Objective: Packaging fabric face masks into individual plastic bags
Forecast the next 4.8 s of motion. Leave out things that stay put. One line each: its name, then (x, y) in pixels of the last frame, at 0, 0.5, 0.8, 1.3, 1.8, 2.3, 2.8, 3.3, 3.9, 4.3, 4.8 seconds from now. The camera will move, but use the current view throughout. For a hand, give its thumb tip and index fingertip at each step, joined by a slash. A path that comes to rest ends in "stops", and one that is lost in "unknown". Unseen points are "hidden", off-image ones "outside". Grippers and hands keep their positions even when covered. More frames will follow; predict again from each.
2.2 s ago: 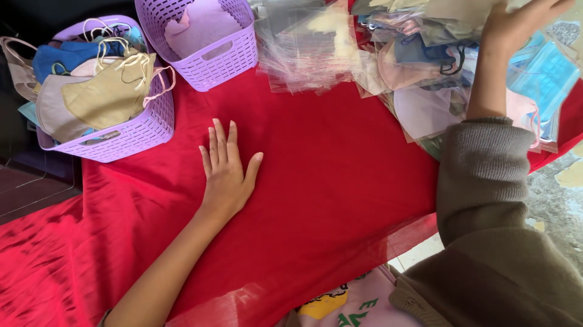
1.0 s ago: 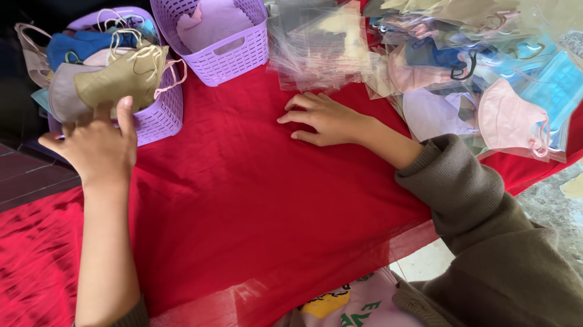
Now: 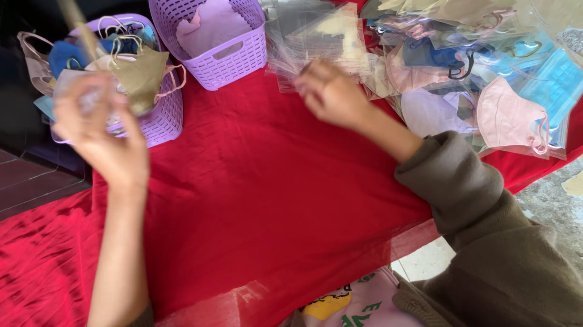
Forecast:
beige fabric face mask: (82, 32) (290, 166) (278, 162) (278, 162) (278, 162) (278, 162) (278, 162) (278, 162) (292, 164) (309, 102) (294, 70)
clear plastic bag: hidden hidden hidden (292, 104) (291, 144) (285, 148) (327, 226) (299, 196) (280, 209) (281, 191) (285, 182)
left hand: (121, 95)/(120, 82) (261, 162)/(268, 168) (253, 160)/(267, 151) (263, 153)/(247, 110) (268, 165)/(276, 167) (234, 145)/(279, 160) (225, 144)/(295, 165) (276, 167)/(285, 173) (281, 183)/(288, 176) (273, 169)/(279, 158) (274, 166)/(271, 121)
right hand: (308, 91)/(296, 84) (342, 72)/(342, 66) (343, 67)/(343, 70) (305, 94)/(300, 106) (303, 112)/(296, 118) (301, 143)/(297, 134) (332, 163)/(322, 176) (281, 132)/(262, 117) (295, 158)/(282, 146) (317, 95)/(329, 87) (310, 73)/(323, 55)

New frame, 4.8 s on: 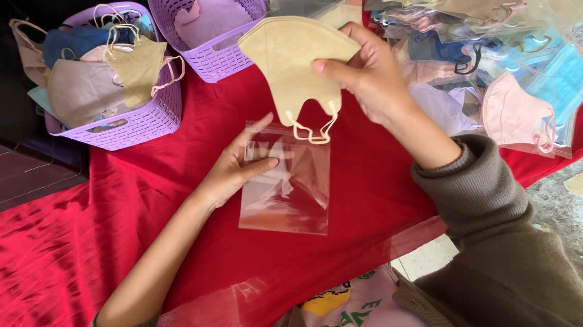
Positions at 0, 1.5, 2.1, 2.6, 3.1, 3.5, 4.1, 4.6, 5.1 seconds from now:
beige fabric face mask: (299, 64) (293, 101) (285, 139) (301, 121) (291, 62) (286, 75) (278, 91) (275, 99) (289, 82)
clear plastic bag: (286, 179) (285, 183) (274, 229) (271, 200) (279, 181) (280, 180) (282, 181) (281, 182) (275, 176)
left hand: (275, 163)/(272, 116) (275, 163)/(286, 151) (279, 191)/(293, 188) (275, 170)/(285, 156) (263, 158)/(273, 133) (264, 162)/(270, 132) (268, 161)/(273, 137) (267, 158)/(271, 131) (264, 150)/(266, 124)
right hand: (314, 67)/(327, 49) (308, 97)/(302, 97) (284, 136)/(279, 115) (313, 120)/(309, 109) (308, 83)/(305, 68) (301, 88)/(299, 61) (295, 104)/(294, 97) (293, 112)/(284, 90) (302, 101)/(300, 78)

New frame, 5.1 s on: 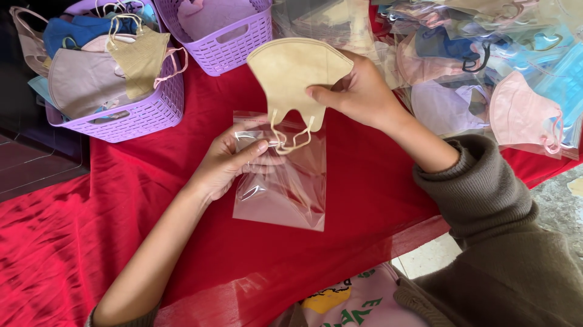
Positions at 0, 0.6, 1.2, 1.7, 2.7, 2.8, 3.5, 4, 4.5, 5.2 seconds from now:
beige fabric face mask: (298, 76) (279, 94) (284, 101) (296, 123) (293, 141) (293, 139) (288, 138) (267, 131) (267, 132) (264, 142)
clear plastic bag: (280, 173) (285, 182) (284, 182) (281, 182) (277, 183) (278, 183) (279, 181) (264, 172) stops
left hand: (269, 146)/(271, 119) (269, 156)/(277, 128) (273, 153)/(277, 124) (273, 151)/(278, 126) (277, 156)/(283, 139) (276, 156)/(282, 139) (276, 156)/(283, 144) (255, 148)/(256, 146) (255, 148)/(260, 143) (252, 143)/(249, 145)
right hand: (309, 96)/(307, 73) (293, 109)/(289, 81) (297, 119)/(295, 100) (302, 127)/(306, 120) (304, 128)/(307, 124) (304, 121)/(303, 114) (288, 112)/(285, 116) (260, 109)/(270, 112) (255, 115)/(262, 115) (246, 119)/(240, 116)

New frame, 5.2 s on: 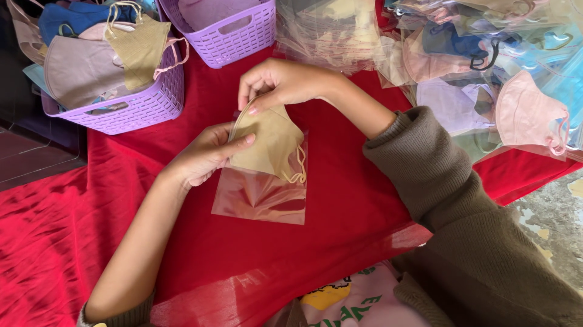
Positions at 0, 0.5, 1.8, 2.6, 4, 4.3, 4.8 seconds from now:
beige fabric face mask: (266, 139) (257, 138) (253, 155) (251, 155) (235, 124) (248, 132) (260, 136)
clear plastic bag: (262, 171) (261, 156) (264, 152) (264, 148) (236, 105) (247, 118) (255, 126)
left hand: (254, 139)/(250, 141) (246, 131)/(254, 118) (241, 123)/(249, 112) (234, 117)/(240, 94) (224, 111)/(224, 96) (212, 105)/(198, 98) (259, 136)/(238, 108)
right hand: (248, 115)/(242, 111) (247, 105)/(244, 100) (235, 111)/(231, 106) (236, 110)/(239, 106) (263, 113)/(255, 104) (267, 94)/(251, 62) (253, 129)/(245, 92)

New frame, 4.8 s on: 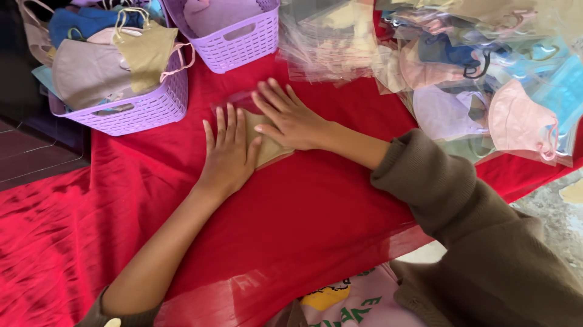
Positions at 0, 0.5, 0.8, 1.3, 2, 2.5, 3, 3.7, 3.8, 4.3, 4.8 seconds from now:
beige fabric face mask: (260, 139) (260, 139) (260, 139) (275, 101) (478, 12) stops
clear plastic bag: (255, 130) (255, 130) (255, 130) (273, 92) (479, 11) stops
beige fabric face mask: (148, 53) (148, 53) (148, 53) (148, 53) (148, 53) (148, 53) (145, 49) (128, 25) (172, 44) (283, 148) (288, 147)
left hand: (260, 137)/(241, 110) (264, 137)/(242, 111) (263, 137)/(242, 113) (256, 127)/(223, 99) (261, 131)/(230, 100) (179, 86)/(154, 63) (169, 82)/(168, 73) (124, 65)/(123, 48) (160, 76)/(142, 60) (265, 136)/(263, 117) (287, 167)/(291, 139)
right hand: (255, 130)/(248, 94) (256, 129)/(251, 95) (270, 115)/(266, 84) (303, 89)/(307, 43) (517, 45)/outside (310, 104)/(305, 108) (305, 113)/(307, 113) (312, 93)/(311, 98) (324, 75)/(317, 74) (353, 63)/(351, 53) (356, 52)/(352, 53)

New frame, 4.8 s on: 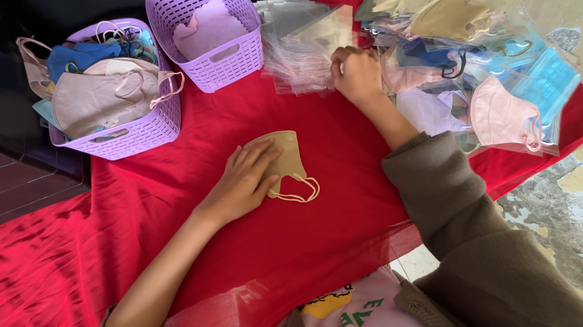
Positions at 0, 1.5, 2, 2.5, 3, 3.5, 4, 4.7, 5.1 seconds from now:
beige fabric face mask: (277, 158) (273, 160) (273, 160) (280, 162) (318, 76) (303, 97) (313, 90) (302, 112) (288, 139)
clear plastic bag: hidden (295, 196) (277, 175) (266, 173) (263, 170) (266, 170) (269, 177) (270, 183) (264, 196)
left hand: (277, 177)/(279, 150) (231, 166)/(287, 166) (257, 152)/(276, 151) (251, 146)/(263, 145) (253, 150)/(260, 152) (256, 156)/(259, 148) (261, 165)/(268, 159) (263, 169)/(272, 159) (258, 169)/(264, 177)
right hand: (337, 63)/(334, 64) (292, 154)/(296, 163) (266, 143)/(258, 126) (282, 145)/(270, 129) (331, 54)/(312, 55) (324, 82)/(321, 61) (321, 75)/(312, 67) (309, 97)/(300, 85) (288, 123)/(268, 99)

